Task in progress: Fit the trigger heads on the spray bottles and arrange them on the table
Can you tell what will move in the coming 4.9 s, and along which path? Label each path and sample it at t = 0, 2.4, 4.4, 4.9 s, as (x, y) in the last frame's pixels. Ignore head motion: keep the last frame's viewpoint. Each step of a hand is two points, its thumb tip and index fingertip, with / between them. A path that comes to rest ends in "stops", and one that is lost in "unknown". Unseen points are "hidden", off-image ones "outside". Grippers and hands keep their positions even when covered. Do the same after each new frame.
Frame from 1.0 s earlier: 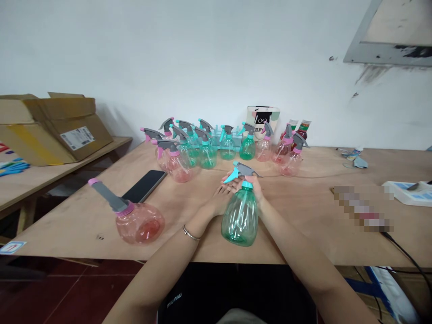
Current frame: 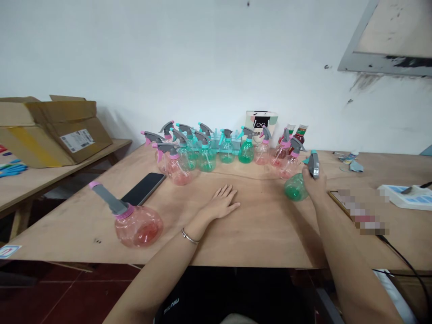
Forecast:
pink spray bottle: (136, 224) (238, 193) (238, 205) (240, 211)
right hand: (304, 167)/(304, 162) (242, 157)/(227, 155) (247, 171)/(239, 175) (246, 173)/(239, 176)

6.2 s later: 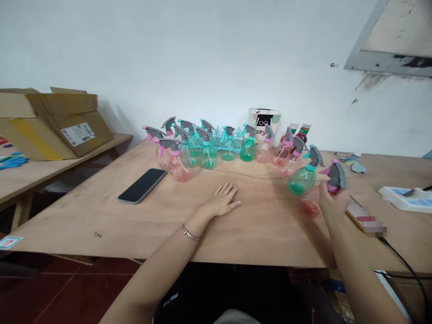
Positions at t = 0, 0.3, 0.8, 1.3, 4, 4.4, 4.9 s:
pink spray bottle: (180, 165) (180, 165) (175, 163) (180, 164) (239, 220) (239, 222) (236, 223)
right hand: (320, 181)/(331, 174) (329, 199)/(352, 190) (287, 203)/(282, 194) (248, 170)/(240, 174) (242, 189)/(234, 188) (238, 191)/(232, 193) (239, 188)/(233, 190)

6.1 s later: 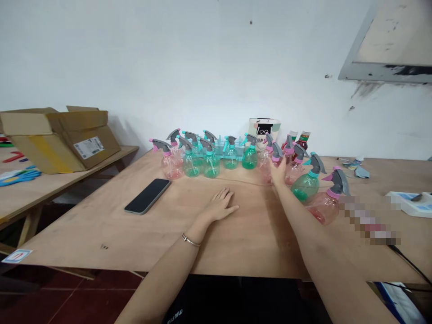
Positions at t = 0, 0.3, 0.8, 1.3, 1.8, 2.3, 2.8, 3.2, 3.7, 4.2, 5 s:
green spray bottle: (211, 164) (211, 164) (211, 164) (212, 161) (242, 193) (258, 211) (258, 216) (253, 222) (253, 224) (254, 230) (273, 186)
left hand: (239, 207)/(233, 193) (239, 207)/(233, 193) (234, 194)/(230, 183) (220, 168)/(203, 158) (246, 202)/(234, 188) (254, 216)/(242, 208) (237, 204)/(230, 192) (237, 205)/(230, 192) (241, 213)/(237, 196) stops
right hand: (271, 159)/(279, 154) (267, 171)/(281, 164) (273, 173)/(285, 167) (268, 179)/(269, 174) (259, 179)/(254, 172) (253, 188)/(242, 183) (255, 186)/(246, 185) (250, 193)/(242, 191) (254, 194)/(242, 190) (250, 198)/(241, 194) (273, 171)/(275, 172)

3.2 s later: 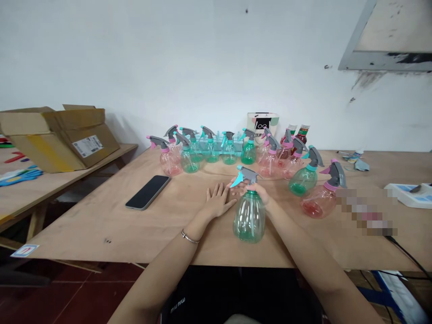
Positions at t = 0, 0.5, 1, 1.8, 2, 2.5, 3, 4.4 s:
green spray bottle: (249, 214) (248, 216) (249, 222) (268, 179) (275, 179) (277, 175) stops
green spray bottle: (229, 151) (229, 151) (229, 151) (229, 151) (229, 151) (229, 151) (230, 152) (236, 215)
left hand: (235, 199)/(228, 187) (239, 207)/(235, 190) stops
right hand: (246, 187)/(238, 185) (250, 188)/(239, 184) (246, 191)/(237, 188) (269, 164)/(272, 165) (276, 162)/(278, 161) (270, 172)/(287, 162) (276, 175)/(290, 164) (241, 182)/(232, 178)

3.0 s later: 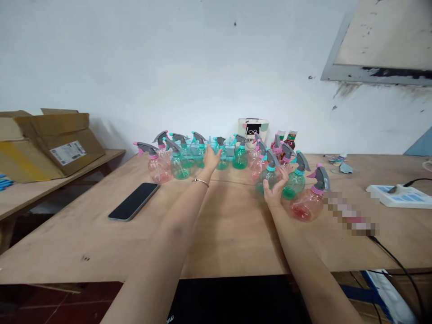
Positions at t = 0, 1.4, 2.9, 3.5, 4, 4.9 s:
green spray bottle: (221, 157) (224, 223) (242, 235) (239, 228) (242, 207) (277, 196)
left hand: (220, 149)/(211, 142) (225, 185)/(226, 191) (229, 203)/(222, 191) stops
right hand: (266, 179)/(280, 168) (231, 187)/(222, 184) (243, 194)/(234, 195) (245, 187)/(233, 185) (252, 177)/(246, 174) (278, 176)/(292, 167)

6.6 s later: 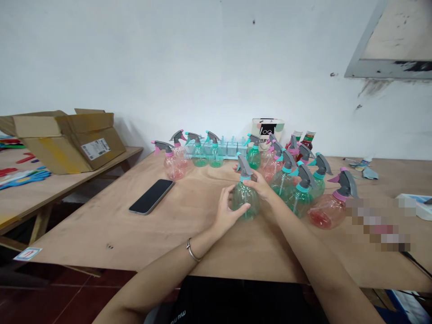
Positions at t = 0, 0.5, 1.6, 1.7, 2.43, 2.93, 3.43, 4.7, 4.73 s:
green spray bottle: (245, 198) (256, 214) (248, 226) (248, 225) (239, 220) (245, 197) (254, 170) (255, 164) (255, 164)
pink spray bottle: (174, 166) (174, 166) (174, 166) (174, 166) (174, 166) (174, 166) (174, 166) (185, 168) (188, 170)
left hand: (244, 199)/(237, 185) (233, 199)/(226, 189) (233, 199)/(227, 188) (232, 199)/(227, 188) (232, 199)/(227, 188) (230, 200)/(226, 189) (233, 200)/(226, 189) (201, 169)/(188, 162) (201, 169)/(188, 162)
right hand: (243, 181)/(239, 169) (258, 173)/(242, 175) (248, 184)/(237, 185) (249, 183)/(237, 184) (243, 187)/(235, 188) (252, 176)/(248, 174) (252, 164)/(264, 155) (244, 181)/(248, 169) (244, 181)/(247, 169)

